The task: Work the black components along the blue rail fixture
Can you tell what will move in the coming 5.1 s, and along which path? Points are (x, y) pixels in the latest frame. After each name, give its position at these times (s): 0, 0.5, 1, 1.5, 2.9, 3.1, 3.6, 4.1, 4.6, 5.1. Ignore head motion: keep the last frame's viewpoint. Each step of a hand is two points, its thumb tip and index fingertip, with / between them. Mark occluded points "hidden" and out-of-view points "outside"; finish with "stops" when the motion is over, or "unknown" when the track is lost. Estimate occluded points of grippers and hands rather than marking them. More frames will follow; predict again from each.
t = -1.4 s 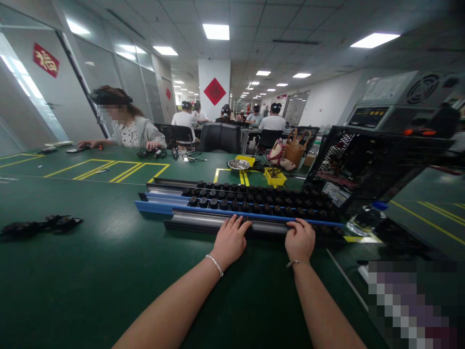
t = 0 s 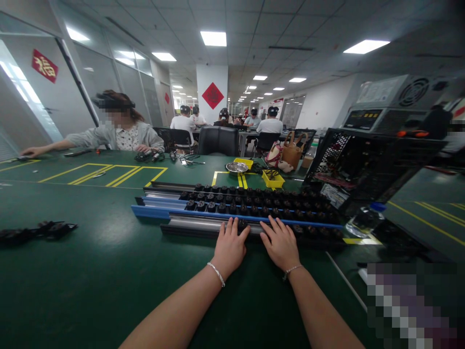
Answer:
black plastic component: (241, 227) (240, 226) (239, 225) (236, 225) (232, 225) (233, 224) (225, 224) (223, 224) (217, 223) (213, 222)
left hand: (244, 245)/(250, 227) (243, 244)/(248, 226) (240, 244)/(245, 227) (237, 244)/(243, 228) (234, 245)/(239, 227) (234, 245)/(238, 227) (229, 245)/(231, 226) (225, 248)/(229, 226) (220, 245)/(223, 226) (217, 243)/(218, 225)
right hand: (263, 233)/(261, 223) (258, 238)/(260, 223) (258, 237)/(261, 223) (260, 238)/(263, 229) (258, 237)/(265, 238) stops

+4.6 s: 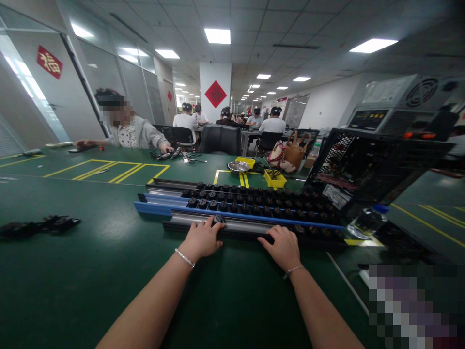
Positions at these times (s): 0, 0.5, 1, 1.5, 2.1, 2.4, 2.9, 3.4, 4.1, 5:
black plastic component: (219, 221) (214, 220) (211, 219) (207, 220) (204, 219) (203, 219) (202, 219) (198, 218) (191, 217) (182, 215)
left hand: (222, 244)/(224, 224) (218, 241)/(219, 223) (215, 240)/(216, 223) (212, 239)/(212, 222) (208, 238)/(208, 222) (207, 237)/(207, 221) (208, 219)/(198, 216) (201, 218)/(193, 214) (195, 217)/(185, 213) (186, 215)/(176, 214)

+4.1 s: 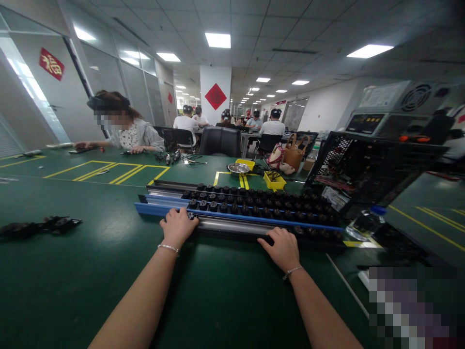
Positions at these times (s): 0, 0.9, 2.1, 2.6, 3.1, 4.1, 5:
black plastic component: (191, 218) (182, 216) (129, 212) (101, 222) (50, 241) stops
black plastic component: (299, 232) (299, 232) (299, 232) (299, 232) (299, 232) (297, 232) (283, 231)
left hand: (195, 218)/(185, 214) (187, 217)/(176, 215) (138, 214)/(121, 211) unknown
right hand: (259, 239)/(266, 239) (260, 238)/(266, 239) (260, 238)/(266, 239) (260, 238)/(266, 239) (261, 238)/(264, 238) (312, 240)/(313, 227) (311, 239)/(313, 228)

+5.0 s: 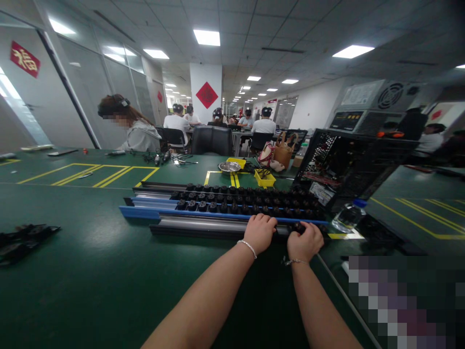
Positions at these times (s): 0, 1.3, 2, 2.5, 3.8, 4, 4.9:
black plastic component: (271, 227) (255, 224) (252, 224) (249, 224) (237, 223) (235, 223) (223, 222)
left hand: (275, 230)/(275, 226) (259, 228)/(259, 225) (256, 228)/(257, 225) (252, 228)/(255, 225) (239, 226)/(242, 224) (237, 226)/(240, 224) (225, 225)/(229, 223)

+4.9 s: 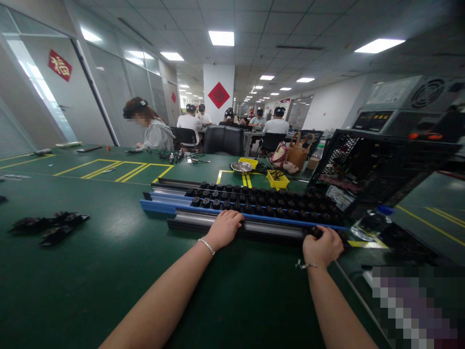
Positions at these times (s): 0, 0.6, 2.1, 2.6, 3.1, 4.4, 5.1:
black plastic component: (237, 221) (232, 221) (219, 219) (212, 219) (208, 218) (194, 216) (188, 215)
left hand: (239, 224)/(243, 222) (233, 223)/(238, 221) (217, 221)/(223, 219) (211, 220)/(216, 218) (207, 219)/(212, 217) (193, 218)/(199, 216) (186, 217)/(191, 215)

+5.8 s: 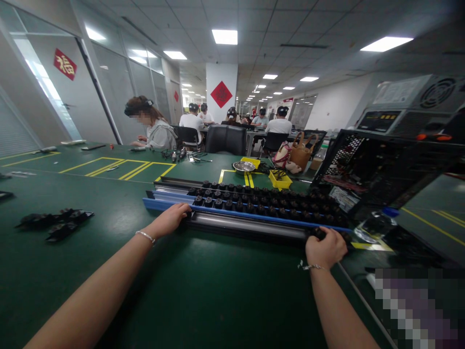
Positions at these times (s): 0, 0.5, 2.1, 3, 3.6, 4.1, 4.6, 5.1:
black plastic component: (187, 214) (179, 214) hidden (77, 225) stops
black plastic component: (319, 234) (319, 233) (319, 234) (312, 233) (299, 231) (282, 228) (272, 226) (275, 228)
left hand: (184, 215)/(191, 214) (177, 215)/(182, 213) (112, 204)/(115, 195) (257, 235)/(257, 219) (268, 238)/(262, 218) (283, 237)/(283, 222) (280, 235)/(281, 221) (280, 238)/(282, 229)
right hand: (316, 239)/(318, 228) (316, 239)/(318, 228) (315, 236)/(319, 225) (309, 235)/(312, 227) (296, 232)/(300, 223) (286, 229)/(285, 222) (286, 229)/(281, 222) (287, 232)/(284, 225)

